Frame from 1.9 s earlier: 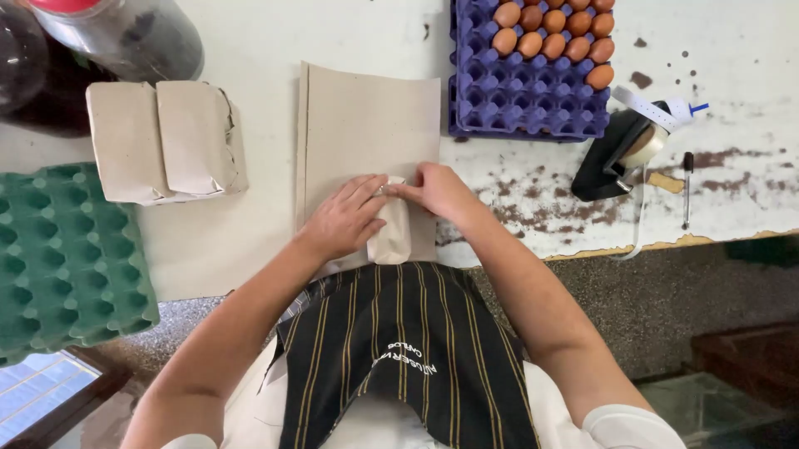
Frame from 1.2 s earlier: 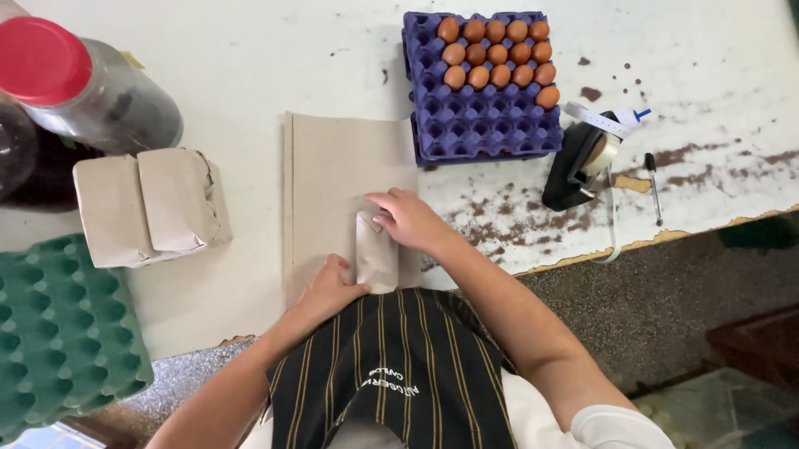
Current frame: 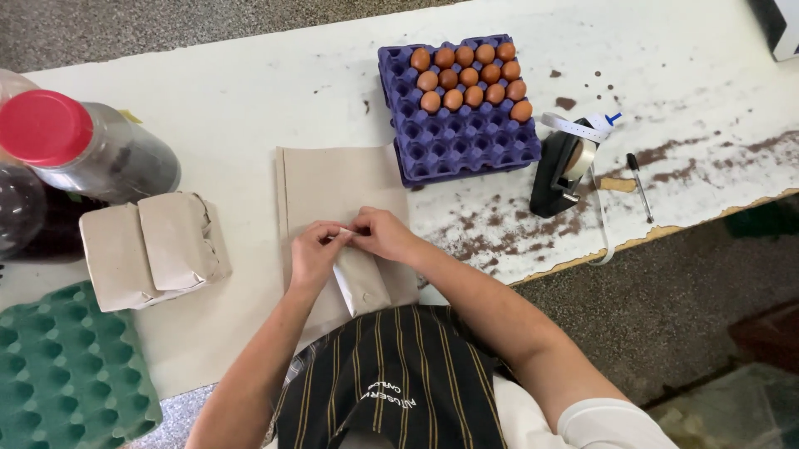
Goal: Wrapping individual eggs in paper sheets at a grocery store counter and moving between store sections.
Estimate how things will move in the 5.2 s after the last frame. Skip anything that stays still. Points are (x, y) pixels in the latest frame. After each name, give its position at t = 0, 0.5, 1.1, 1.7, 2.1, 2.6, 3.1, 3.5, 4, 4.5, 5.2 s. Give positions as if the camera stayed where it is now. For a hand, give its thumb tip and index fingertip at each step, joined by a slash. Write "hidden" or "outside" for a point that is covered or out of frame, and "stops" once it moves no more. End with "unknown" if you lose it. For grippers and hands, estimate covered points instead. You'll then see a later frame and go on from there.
paper-wrapped egg package: (360, 273) (363, 276) (366, 280) (368, 279) (371, 281) (365, 279) (363, 282) (364, 280) (350, 281) (301, 281) (125, 224)
left hand: (350, 234)/(347, 237) (349, 246)/(340, 240) (345, 269)/(354, 254) (342, 271)/(357, 260) (345, 270)/(358, 260) (345, 272)/(356, 260) (343, 276)/(359, 262) (343, 263)/(352, 241) (317, 245)/(333, 246) (256, 263)/(269, 246) (78, 214)/(73, 245)
right hand: (345, 239)/(346, 235) (356, 243)/(362, 237) (365, 265)/(356, 256) (584, 183)/(568, 194) (568, 206)/(563, 225) (505, 228)/(505, 223) (349, 249)/(356, 227) (363, 253)/(380, 246) (353, 288)/(340, 253) (323, 314)/(295, 273) (391, 297)/(378, 275)

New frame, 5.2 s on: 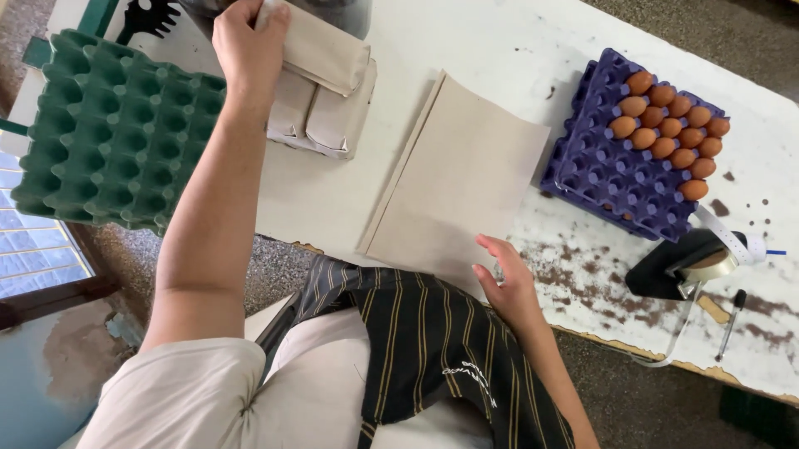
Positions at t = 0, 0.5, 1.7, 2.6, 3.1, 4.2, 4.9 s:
paper-wrapped egg package: (315, 47) (321, 50) (314, 51) (314, 51) (300, 41) (366, 80) (323, 56)
left hand: (278, 11)/(261, 36) (283, 16)/(276, 45) (359, 207)/(363, 211) (375, 242)/(374, 241) (342, 223)/(337, 225) (274, 99)/(271, 66) (287, 65)/(271, 24)
right hand: (478, 266)/(478, 239) (457, 268)/(467, 234) (475, 250)/(480, 222) (469, 228)/(479, 199) (300, 91)/(295, 9) (346, 111)/(358, 39) (313, 84)/(301, 11)

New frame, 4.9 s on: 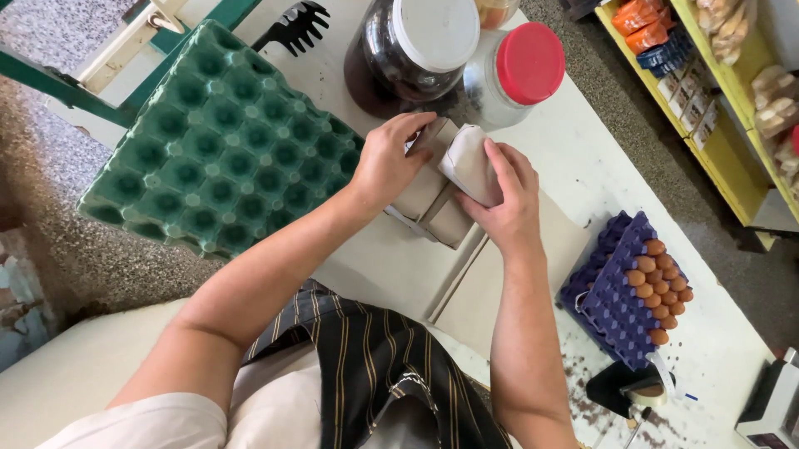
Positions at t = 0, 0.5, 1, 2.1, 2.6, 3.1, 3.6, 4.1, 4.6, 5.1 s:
paper-wrapped egg package: (472, 165) (461, 150) (466, 158) stops
stack of brown paper sheets: (499, 287) (499, 287) (499, 287) (499, 287) (499, 287) (499, 287) (499, 287) (499, 287) (520, 276) (520, 276)
left hand: (427, 151)/(433, 114) (412, 145)/(435, 121) (409, 160)/(422, 135) unknown
right hand: (456, 187)/(491, 139) (443, 182)/(492, 119) (467, 191)/(506, 151) (484, 285)/(492, 272) (500, 286)/(506, 274) (492, 289)/(497, 278) (504, 320)/(508, 310) (523, 368)/(523, 353) (523, 363)/(533, 343) (523, 348)/(540, 329)

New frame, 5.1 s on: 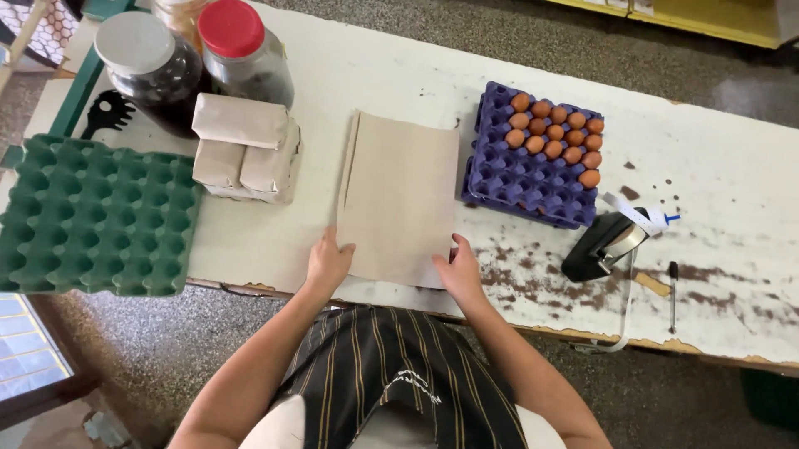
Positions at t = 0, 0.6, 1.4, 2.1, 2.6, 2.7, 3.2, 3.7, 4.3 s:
stack of brown paper sheets: (398, 200) (377, 202) (376, 199) (376, 199) (376, 199) (376, 199) (370, 202) (369, 201) (367, 174)
left hand: (353, 248)/(333, 232) (316, 244)/(313, 239) (308, 238)/(310, 239) (308, 241)/(311, 242) (310, 240)/(310, 239) (310, 241)/(311, 240) (310, 244)/(307, 236) (309, 243)/(304, 236) (295, 164)/(295, 167)
right hand: (431, 259)/(453, 238) (399, 127)/(432, 104) (508, 83)/(471, 74) (419, 105)/(438, 88) (493, 95)/(479, 85) (506, 110)/(489, 99) (526, 217)/(539, 192) (530, 223)/(526, 203) (473, 269)/(477, 249)

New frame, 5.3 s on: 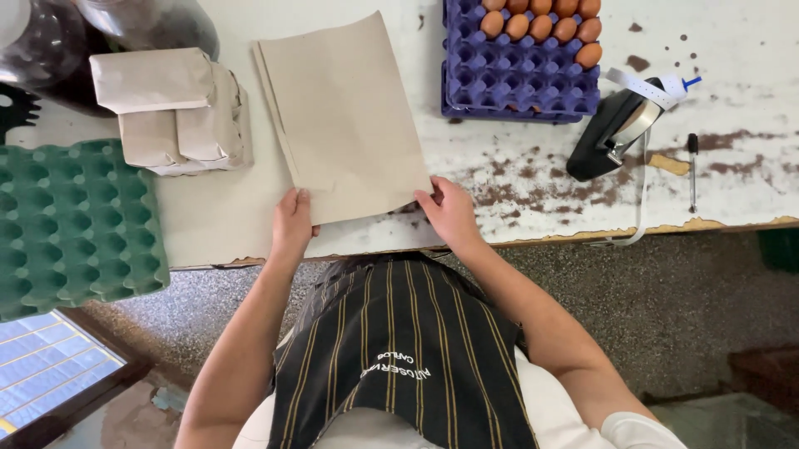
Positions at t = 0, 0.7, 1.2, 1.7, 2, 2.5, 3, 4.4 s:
single brown paper sheet: (347, 117) (358, 110) stops
brown egg: (517, 26) (517, 26) (517, 26) (517, 26) (520, 26) (545, 12) hidden (361, 190)
brown egg: (492, 24) (492, 24) (492, 24) (492, 24) (492, 24) (492, 24) (501, 18) (383, 184)
left hand: (301, 193)/(314, 205) (312, 201)/(312, 213) (320, 210)/(304, 172) (361, 202)/(365, 198) (357, 198)/(364, 196) (354, 198)/(364, 194) (357, 200)/(363, 195) (363, 202)/(366, 186)
right hand: (419, 193)/(427, 180) (439, 177)/(439, 175) (435, 185)/(434, 182) (437, 184)/(442, 173) (519, 44)/(522, 17) (540, 3)/(538, 6) (490, 16)/(505, 16) (377, 201)/(377, 178)

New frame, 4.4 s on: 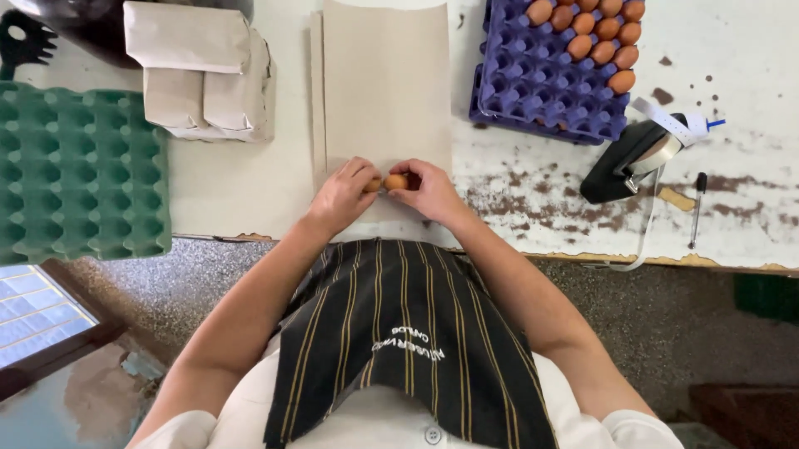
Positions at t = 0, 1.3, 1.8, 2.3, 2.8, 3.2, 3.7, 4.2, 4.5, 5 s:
brown egg: (539, 11) (531, 16) (501, 21) (413, 180) hidden hidden hidden hidden hidden hidden
left hand: (373, 197)/(378, 182) (358, 189)/(392, 181) (354, 188)/(388, 181) (369, 191)/(391, 179) (362, 173)/(359, 171) (365, 159)/(361, 153) (359, 185)/(357, 162) (360, 166)/(359, 145) stops
right hand: (388, 198)/(391, 175) (520, 26)/(540, 6) (490, 33)/(493, 24) (406, 196)/(405, 174) (406, 176)/(406, 165) (407, 184)/(406, 159) (403, 180)/(406, 158) (404, 159)/(413, 152) (420, 161)/(421, 157) (423, 170)/(412, 149)

